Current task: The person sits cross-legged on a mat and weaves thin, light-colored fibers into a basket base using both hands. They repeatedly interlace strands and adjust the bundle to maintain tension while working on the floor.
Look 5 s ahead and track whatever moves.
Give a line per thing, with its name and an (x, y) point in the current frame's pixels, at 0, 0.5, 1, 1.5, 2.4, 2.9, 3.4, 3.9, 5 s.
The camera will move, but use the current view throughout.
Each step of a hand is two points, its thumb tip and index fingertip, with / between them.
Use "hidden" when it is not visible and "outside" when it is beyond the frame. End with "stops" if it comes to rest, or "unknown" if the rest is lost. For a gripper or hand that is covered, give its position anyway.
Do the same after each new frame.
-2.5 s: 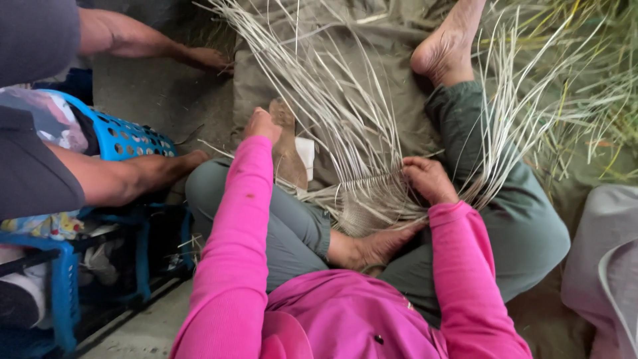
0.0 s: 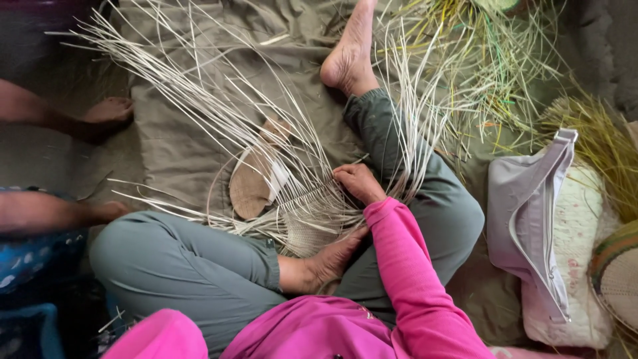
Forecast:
woven straw base with long loose fibers: (313, 211) (310, 197) (304, 184) (302, 196) (298, 190) (297, 193) (301, 192) (286, 192) (291, 188)
left hand: (9, 270)/(26, 262) (204, 175)/(210, 168) (137, 177)/(133, 167) (232, 142)/(236, 142) (265, 183)/(260, 182) (263, 186)/(258, 187) (272, 162)/(270, 158) (329, 203)/(329, 193) (332, 205)/(333, 203)
right hand: (333, 176)/(330, 174) (328, 159)/(324, 159) (325, 156)/(324, 154) (322, 168)/(321, 165) (318, 159)/(319, 156) (314, 161)/(315, 156) (314, 156)/(314, 151) (307, 151)/(306, 146) (324, 132)/(328, 132)

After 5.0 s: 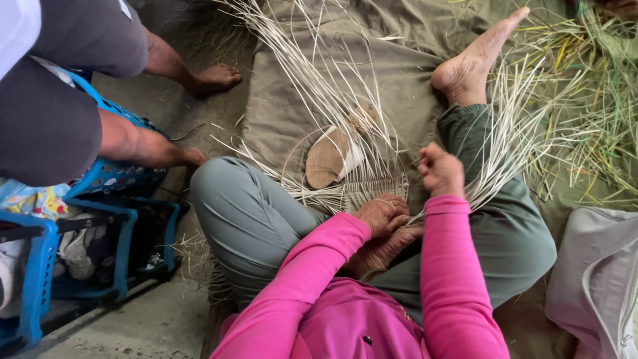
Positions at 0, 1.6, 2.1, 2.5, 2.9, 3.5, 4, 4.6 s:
left hand: (411, 219)/(410, 217) (411, 220)/(414, 220) (410, 222)/(412, 223) (411, 221)/(413, 221) (400, 183)/(407, 180) (403, 173)/(402, 172) stops
right hand: (422, 150)/(427, 151) (432, 158)/(435, 161) (410, 170)/(412, 179) (408, 168)/(407, 169) (409, 167)/(407, 168) (406, 167)/(404, 166) (415, 147)/(413, 149) (405, 169)/(407, 179)

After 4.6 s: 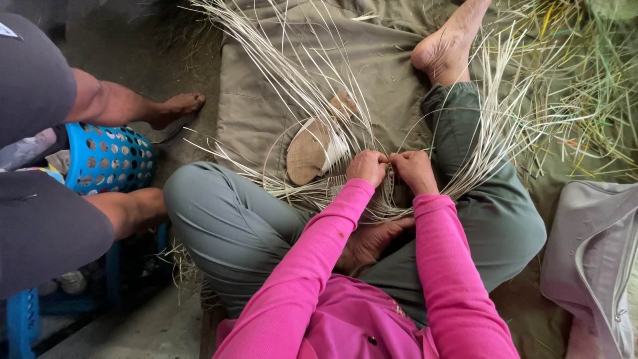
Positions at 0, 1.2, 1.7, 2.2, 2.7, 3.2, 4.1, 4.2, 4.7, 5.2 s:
right hand: (391, 158)/(393, 168) (388, 162)/(388, 160) (389, 157)/(389, 156) (390, 161)/(389, 157) (392, 164)/(393, 159) (386, 159)/(383, 163) (391, 160)/(391, 156) stops

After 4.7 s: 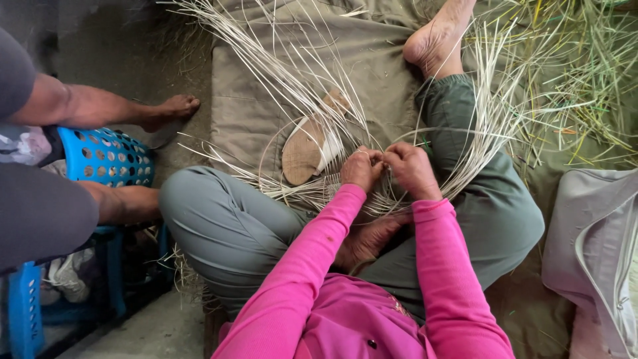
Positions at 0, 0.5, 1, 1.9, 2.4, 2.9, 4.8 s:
right hand: (384, 155)/(383, 155) (391, 156)/(387, 156) (390, 152)/(390, 156) (388, 155)/(393, 162) (383, 154)/(381, 153) (361, 164)/(362, 168) (357, 205)/(356, 208)

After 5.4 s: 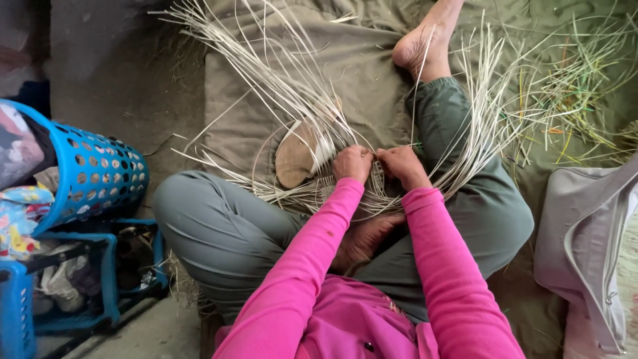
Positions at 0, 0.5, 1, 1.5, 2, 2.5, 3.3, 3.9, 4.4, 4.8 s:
left hand: (370, 155)/(371, 152) (378, 163)/(371, 157) (383, 160)/(384, 168) (374, 158)/(375, 158) (375, 155)/(368, 156) (361, 166)/(351, 174) (315, 179)/(319, 182) (309, 177)/(308, 181) (150, 176)/(150, 184) (167, 219)/(164, 217)
right hand: (375, 153)/(379, 164) (435, 127)/(436, 135) (379, 205)/(381, 219) (379, 155)/(381, 163) (406, 139)/(406, 141) (341, 212)/(325, 214) (379, 153)/(379, 153) (379, 152)/(377, 153) (381, 154)/(379, 157) (380, 155)/(378, 159)

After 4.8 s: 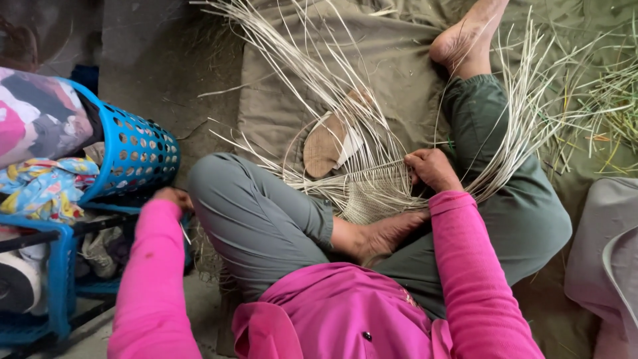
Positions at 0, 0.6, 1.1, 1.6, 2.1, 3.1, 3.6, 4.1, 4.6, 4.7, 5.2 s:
left hand: (193, 207)/(191, 206) (349, 177)/(344, 172) (347, 179)/(345, 177) (339, 176)/(344, 159) (342, 178)/(335, 166) (344, 175)/(347, 175) (345, 180)/(346, 179) (342, 177)/(345, 175) (343, 174)/(337, 154) (343, 174)/(338, 154) (346, 179)/(337, 171)
right hand: (406, 159)/(403, 163) (406, 173)/(417, 179) (398, 205)/(405, 208) (379, 92)/(350, 24) (390, 216)/(388, 217) (329, 153)/(341, 152) (377, 119)/(381, 93) (358, 185)/(366, 179) (343, 185)/(354, 184) (343, 184)/(353, 183) (346, 173)/(359, 177)

